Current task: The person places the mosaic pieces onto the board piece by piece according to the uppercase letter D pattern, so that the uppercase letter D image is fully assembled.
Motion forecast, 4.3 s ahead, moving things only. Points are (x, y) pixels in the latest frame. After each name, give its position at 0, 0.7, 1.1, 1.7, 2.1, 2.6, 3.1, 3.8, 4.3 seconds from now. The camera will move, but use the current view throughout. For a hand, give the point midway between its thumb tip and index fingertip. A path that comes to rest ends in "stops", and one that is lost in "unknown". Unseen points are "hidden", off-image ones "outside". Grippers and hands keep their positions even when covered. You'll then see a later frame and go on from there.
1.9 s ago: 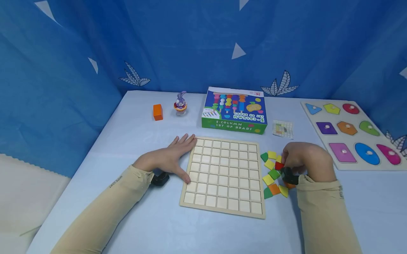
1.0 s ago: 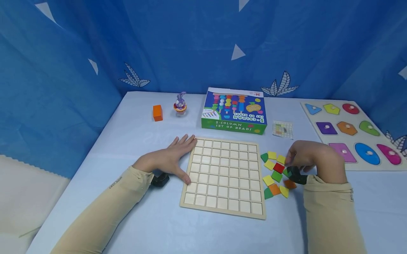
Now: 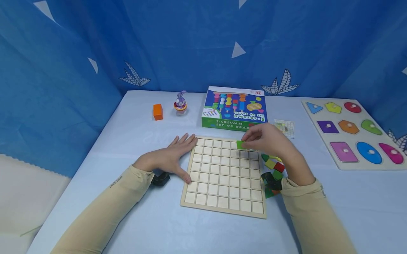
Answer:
light green square tile: (240, 145) (212, 151) (208, 155) (208, 152) stops
right hand: (243, 145) (213, 152) (209, 155) (207, 155) (208, 152) (208, 154) (218, 152) (255, 153) (267, 164)

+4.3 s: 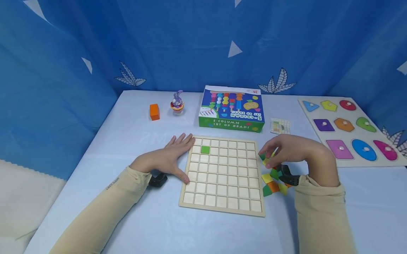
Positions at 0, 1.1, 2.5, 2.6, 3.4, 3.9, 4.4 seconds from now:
light green square tile: (275, 174) (275, 172) (274, 168) (273, 166) (226, 144) (214, 151) (214, 151)
right hand: (264, 163) (275, 178) (275, 170) (272, 166) (227, 146) (213, 152) (214, 153)

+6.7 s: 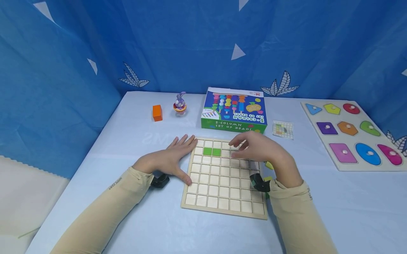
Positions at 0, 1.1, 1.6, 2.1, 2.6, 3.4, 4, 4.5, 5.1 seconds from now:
yellow square tile: (273, 156) (273, 156) (273, 156) (273, 157) (272, 156) (241, 155) (227, 153) stops
right hand: (231, 152) (269, 160) (274, 159) (275, 161) (275, 158) (243, 156) (229, 154) (226, 155) (226, 157)

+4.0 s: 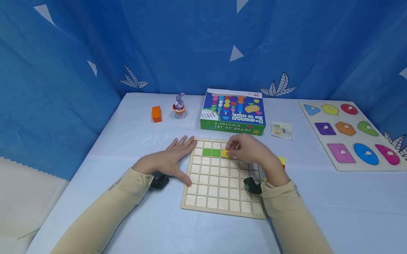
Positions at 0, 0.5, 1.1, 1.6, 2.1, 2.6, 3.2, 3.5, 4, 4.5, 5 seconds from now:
right hand: (228, 154) (225, 155) (225, 157) (226, 157) (229, 158) (255, 158) (276, 165) (277, 166) (280, 163) (279, 164) (276, 161)

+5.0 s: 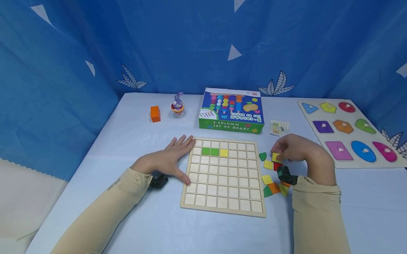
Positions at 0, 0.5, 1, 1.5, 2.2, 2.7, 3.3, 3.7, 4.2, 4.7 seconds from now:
yellow square tile: (276, 157) (258, 156) (241, 158) (224, 163) (208, 163) (205, 159) stops
right hand: (274, 159) (257, 157) (240, 159) (224, 164) (207, 164) (204, 159) stops

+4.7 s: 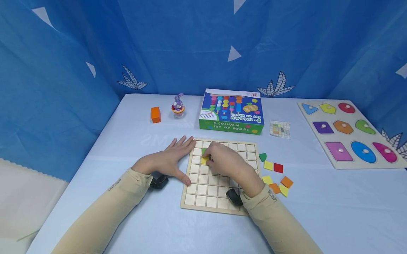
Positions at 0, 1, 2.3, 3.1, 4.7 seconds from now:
right hand: (204, 161) (205, 163) (259, 160) (268, 167) (267, 165)

